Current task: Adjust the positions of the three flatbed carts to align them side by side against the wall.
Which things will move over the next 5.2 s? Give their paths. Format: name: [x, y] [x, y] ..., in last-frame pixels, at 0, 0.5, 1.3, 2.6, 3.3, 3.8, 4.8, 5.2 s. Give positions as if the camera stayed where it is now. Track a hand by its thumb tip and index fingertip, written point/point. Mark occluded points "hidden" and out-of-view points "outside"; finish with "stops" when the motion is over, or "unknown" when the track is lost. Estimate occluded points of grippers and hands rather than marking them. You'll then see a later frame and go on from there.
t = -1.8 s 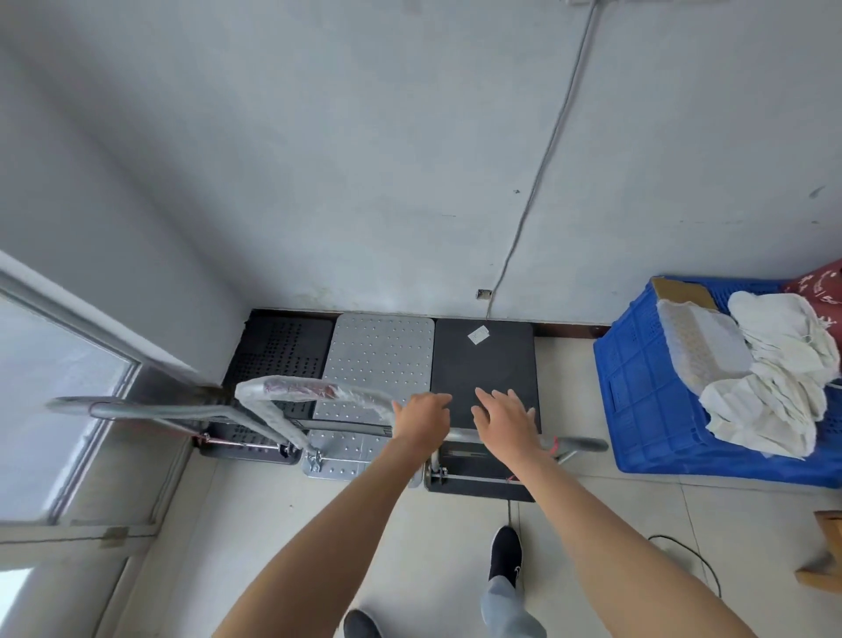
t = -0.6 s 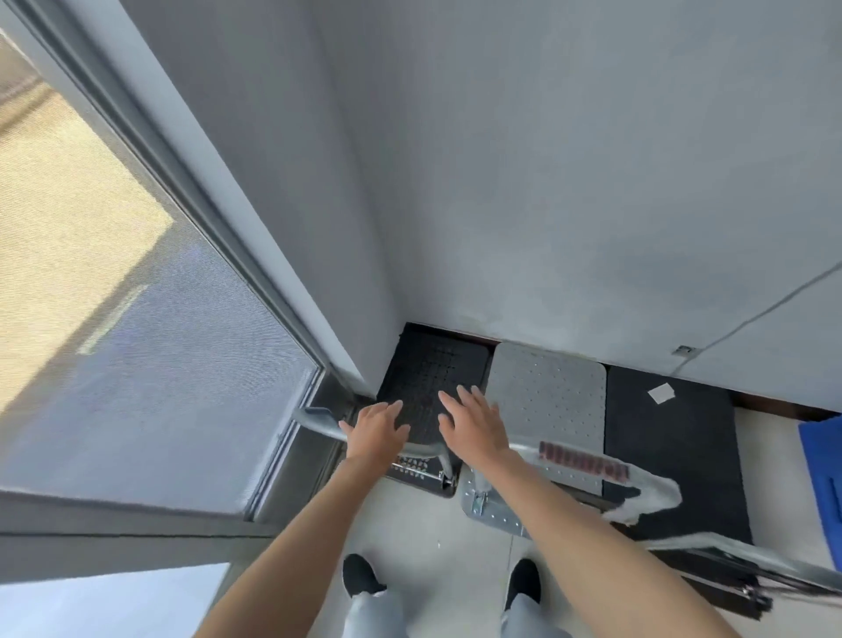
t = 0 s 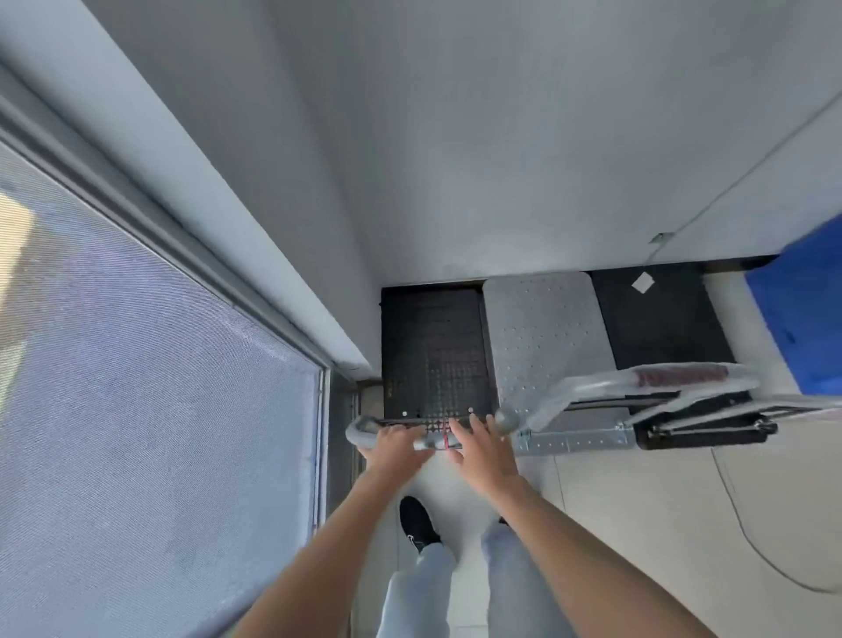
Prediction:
left hand: [431, 445]/[422, 433] [421, 411]/[419, 412] [507, 409]/[488, 370] [694, 385]/[664, 371] [689, 379]/[654, 379] [676, 394]/[655, 397] [651, 383]/[628, 365] [641, 384]/[620, 372]
right hand: [450, 449]/[455, 419] [445, 415]/[449, 387] [498, 388]/[505, 354] [741, 389]/[730, 357] [712, 379]/[705, 355] [705, 407]/[692, 377] [702, 389]/[685, 356] [700, 388]/[678, 354]

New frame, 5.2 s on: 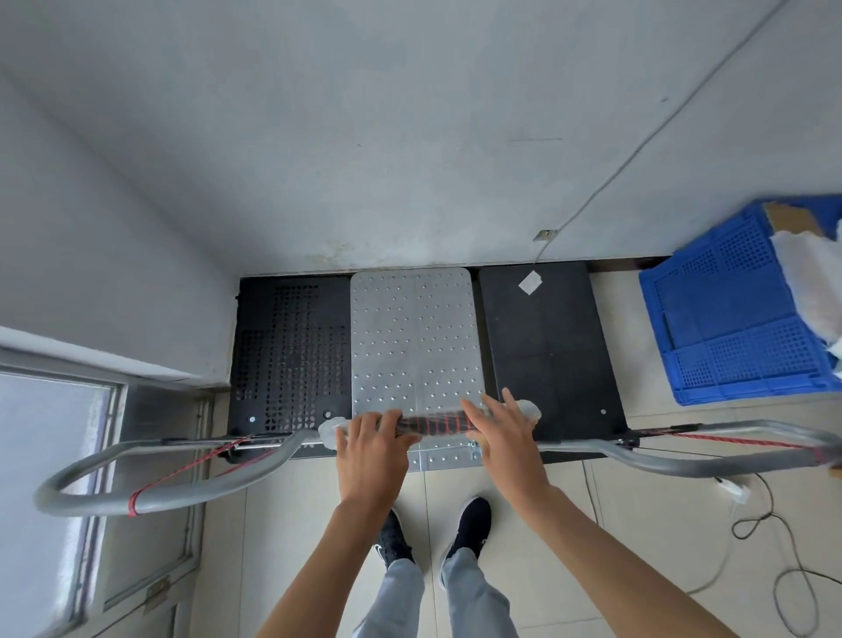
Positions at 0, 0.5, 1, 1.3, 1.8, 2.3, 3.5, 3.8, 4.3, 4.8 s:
left hand: [413, 441]/[396, 423] [414, 436]/[399, 413] [434, 485]/[424, 444] [582, 476]/[564, 430] [800, 490]/[776, 443] [737, 465]/[716, 446] [717, 468]/[692, 439] [746, 478]/[729, 434] [716, 485]/[734, 427] [504, 466]/[514, 409]
right hand: [486, 444]/[466, 401] [484, 433]/[469, 398] [544, 480]/[542, 437] [672, 478]/[666, 431] [841, 487]/[838, 434] [791, 459]/[778, 427] [772, 458]/[761, 422] [767, 479]/[758, 436] [759, 470]/[752, 427] [542, 476]/[538, 429]

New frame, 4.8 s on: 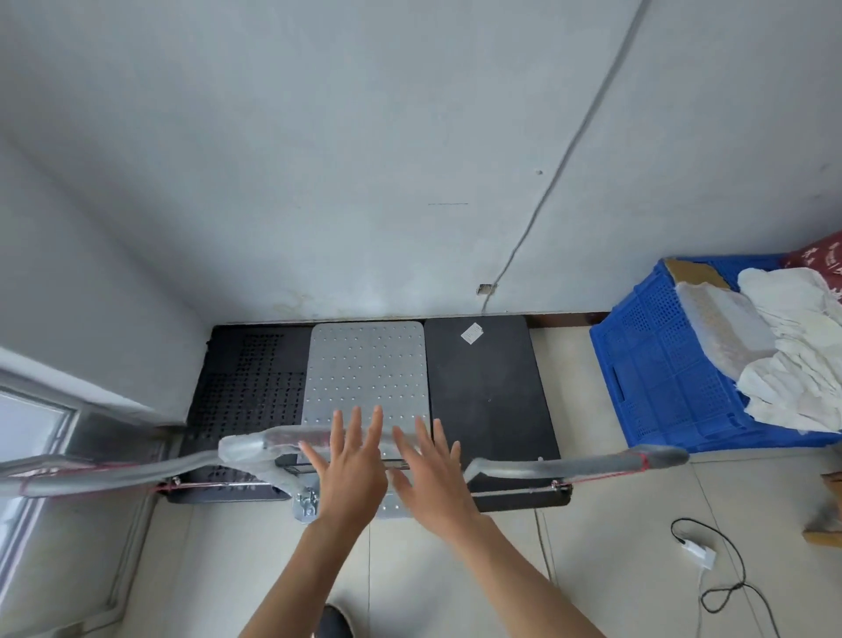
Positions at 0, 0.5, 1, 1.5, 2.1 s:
left hand: [363, 458]/[373, 405] [303, 450]/[311, 404] [287, 452]/[302, 406] [46, 470]/[63, 432] [36, 469]/[56, 437]
right hand: [392, 465]/[395, 424] [329, 455]/[340, 411] [302, 447]/[313, 405] [56, 487]/[72, 445] [73, 472]/[74, 436]

